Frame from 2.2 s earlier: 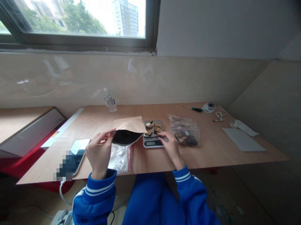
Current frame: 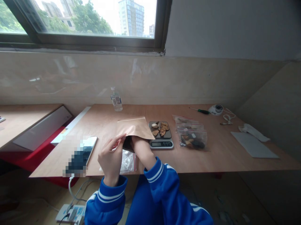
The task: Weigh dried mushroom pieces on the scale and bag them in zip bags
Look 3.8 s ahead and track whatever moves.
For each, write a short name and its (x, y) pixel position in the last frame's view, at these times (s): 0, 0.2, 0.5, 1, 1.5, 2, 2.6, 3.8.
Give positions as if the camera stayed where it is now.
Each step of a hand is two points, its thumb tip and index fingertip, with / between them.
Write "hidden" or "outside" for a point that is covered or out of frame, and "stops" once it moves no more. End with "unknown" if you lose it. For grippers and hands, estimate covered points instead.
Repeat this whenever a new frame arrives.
brown paper pouch with red label: (135, 129) (134, 130) (135, 130) (135, 130) (129, 118) (130, 116) (131, 113) (131, 113)
dark dried mushroom piece: hidden hidden hidden hidden (174, 125) (166, 118) (167, 121) (165, 122)
left hand: (124, 138)/(124, 135) (124, 138)/(124, 134) (124, 139)/(125, 135) (124, 139)/(125, 135) (117, 113)/(112, 107) unknown

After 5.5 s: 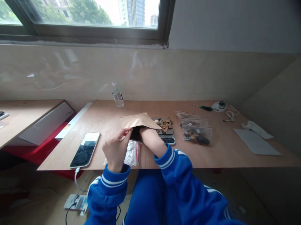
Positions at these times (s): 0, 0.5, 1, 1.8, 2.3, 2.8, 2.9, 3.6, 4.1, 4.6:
brown paper pouch with red label: (138, 124) (137, 123) (139, 122) (134, 111) stops
left hand: (130, 129)/(129, 130) (133, 130)/(131, 131) (131, 127)/(129, 129) (125, 107)/(117, 98) (133, 138)/(131, 134) (144, 148)/(146, 147) (143, 148)/(146, 147) (145, 156)/(148, 151) (135, 159)/(137, 151) (124, 155)/(129, 153)

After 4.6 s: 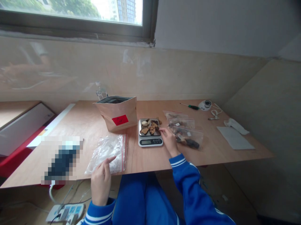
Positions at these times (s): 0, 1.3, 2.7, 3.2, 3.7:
bunch of dried mushroom slices: (150, 129) (150, 129) (151, 129) (154, 129) (143, 134)
clear zip bag with red seal: hidden (120, 150) (137, 144) (139, 146) (141, 148)
left hand: (108, 162)/(115, 158) (122, 157)/(121, 156) (130, 145)/(129, 151) (133, 144)/(131, 151) (135, 144)/(135, 150)
right hand: (162, 131)/(159, 130) (131, 164)/(131, 156) (155, 130)/(156, 130) (157, 130)/(158, 131) (144, 136)/(145, 136)

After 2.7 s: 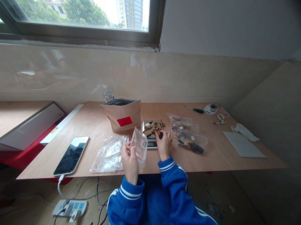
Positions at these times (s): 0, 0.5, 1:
bunch of dried mushroom slices: (154, 131) (157, 131) (146, 136)
right hand: (158, 132)/(159, 132) (160, 133)/(161, 133) (147, 138)/(148, 137)

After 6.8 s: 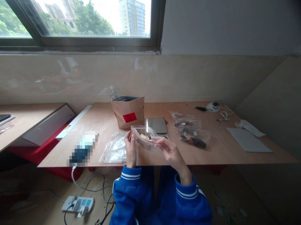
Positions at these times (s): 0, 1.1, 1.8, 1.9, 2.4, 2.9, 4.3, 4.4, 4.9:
bunch of dried mushroom slices: (146, 139) (155, 150) (156, 150) (156, 150) (155, 150) (155, 150) (157, 153) (154, 151) (153, 149)
clear zip bag with red seal: (146, 139) (155, 147) (156, 147) (156, 148) (155, 148) (155, 148) (155, 151) (154, 150) (154, 147)
right hand: (158, 144)/(154, 146) (168, 139)/(167, 139) (170, 140)/(169, 141) (171, 141)/(169, 141) (171, 141)/(170, 140) (170, 141)/(169, 140) (175, 142)/(172, 139) (172, 141)/(169, 138) (169, 141)/(167, 138)

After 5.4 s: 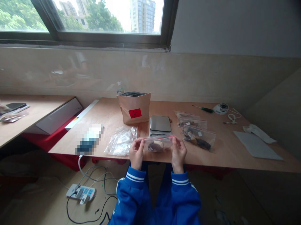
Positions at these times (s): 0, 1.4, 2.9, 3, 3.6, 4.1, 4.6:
bunch of dried mushroom slices: (156, 146) (155, 147) (155, 147) (156, 147) (155, 147) (206, 147) (195, 139)
clear zip bag with red seal: (157, 144) (155, 143) (151, 140) (152, 140) (150, 140) (205, 142) (195, 133)
left hand: (144, 141)/(143, 140) (145, 140)/(145, 139) (145, 138)/(146, 138) (146, 138)/(147, 138) (141, 136)/(146, 140) (147, 136)/(152, 136) (144, 135)/(149, 136)
right hand: (174, 139)/(173, 138) (153, 138)/(153, 141) (158, 138)/(159, 141) (162, 138)/(162, 142) (171, 139)/(170, 143) (222, 136)/(227, 136) (198, 134)/(205, 128)

